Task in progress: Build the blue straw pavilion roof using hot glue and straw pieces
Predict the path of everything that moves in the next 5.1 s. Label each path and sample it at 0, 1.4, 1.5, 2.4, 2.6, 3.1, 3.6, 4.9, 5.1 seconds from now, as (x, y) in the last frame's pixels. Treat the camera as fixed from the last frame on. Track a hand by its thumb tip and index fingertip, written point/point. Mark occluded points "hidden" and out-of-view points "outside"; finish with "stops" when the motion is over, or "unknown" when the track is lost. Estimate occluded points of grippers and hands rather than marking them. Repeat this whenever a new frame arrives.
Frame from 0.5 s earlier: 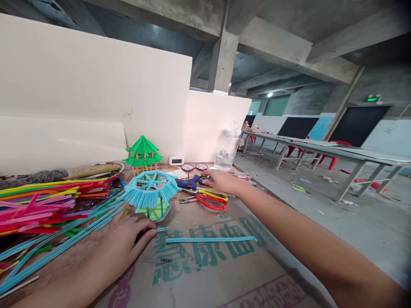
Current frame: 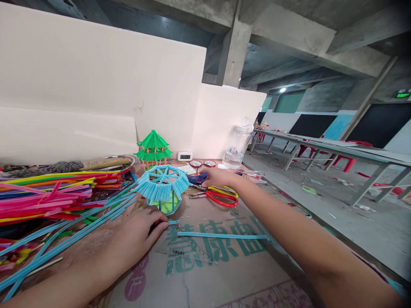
dark blue hot glue gun: (197, 179) (197, 162) (196, 162) (198, 163) (198, 163) (194, 166) (194, 166) (195, 163) (198, 153)
left hand: (168, 221)/(167, 227) (170, 223)/(167, 228) (170, 222)/(167, 227) (169, 222)/(167, 227) (169, 222)/(167, 227) (167, 221)/(167, 224) (168, 225)/(167, 228) (148, 207)/(145, 202) (147, 203)/(143, 199)
right hand: (204, 186)/(199, 175) (202, 157)/(203, 152) (202, 157)/(203, 153) (204, 157)/(200, 154) (205, 157)/(200, 155) (195, 188)/(195, 191) (180, 230)/(184, 230) (197, 169)/(199, 167) (201, 159)/(201, 158)

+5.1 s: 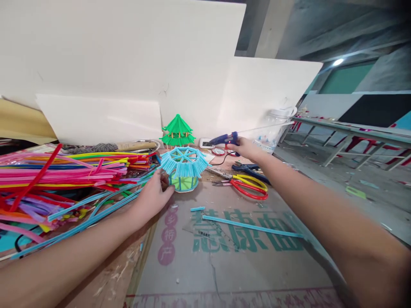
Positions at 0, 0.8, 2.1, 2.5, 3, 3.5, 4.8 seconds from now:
dark blue hot glue gun: (223, 139) (252, 169) (243, 179) stops
left hand: (173, 186)/(169, 182) (183, 191)/(178, 198) stops
right hand: (226, 147)/(226, 145) (242, 180)/(235, 177) (232, 189)/(239, 188) (230, 189)/(241, 187) (230, 189)/(242, 187) (232, 190)/(234, 182) (232, 190)/(242, 187)

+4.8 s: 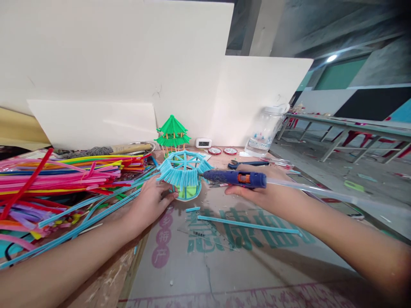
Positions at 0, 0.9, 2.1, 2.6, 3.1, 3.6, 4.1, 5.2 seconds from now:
dark blue hot glue gun: (235, 178) (247, 156) (215, 150) stops
short blue straw piece: (193, 210) (193, 210) (193, 210) (193, 210) (191, 210) (203, 187) (209, 189) (205, 180)
left hand: (178, 193)/(174, 198) (177, 193)/(174, 198) (176, 190)/(172, 195) (175, 190)/(171, 192) (176, 190)/(172, 193) (176, 190)/(172, 193) (176, 190)/(173, 193) (176, 190)/(181, 185)
right hand: (224, 188)/(236, 185) (234, 165)/(237, 164) (221, 156)/(222, 154) (230, 173)/(232, 176) (198, 207)/(197, 209) (209, 186)/(204, 184) (209, 190)/(200, 187) (202, 187)/(204, 193)

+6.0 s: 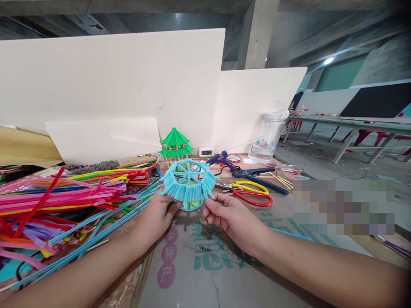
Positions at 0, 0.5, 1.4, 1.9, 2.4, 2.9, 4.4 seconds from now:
left hand: (181, 203)/(185, 203) (181, 203)/(187, 200) (181, 203)/(186, 195) stops
right hand: (205, 199)/(206, 206) (204, 196)/(203, 203) (207, 207)/(204, 185) (207, 202)/(204, 188) (205, 202)/(204, 187) (205, 205)/(202, 183) (210, 199)/(202, 186)

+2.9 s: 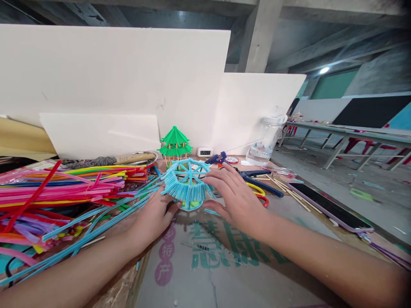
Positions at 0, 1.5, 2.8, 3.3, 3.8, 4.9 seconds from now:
right hand: (204, 204)/(203, 182) (209, 198)/(202, 185) (209, 193)/(213, 200) (206, 197)/(201, 198) (202, 201)/(206, 214) (201, 200)/(208, 213)

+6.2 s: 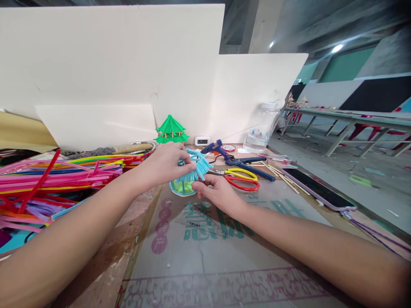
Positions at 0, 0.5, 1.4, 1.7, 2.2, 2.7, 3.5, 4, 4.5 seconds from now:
left hand: (196, 165)/(190, 169) (196, 165)/(190, 169) (193, 167)/(187, 170) (195, 164)/(190, 167) (193, 155)/(189, 160) (198, 160)/(195, 165) (150, 121)/(145, 128) (160, 132)/(156, 144) (178, 141)/(177, 141)

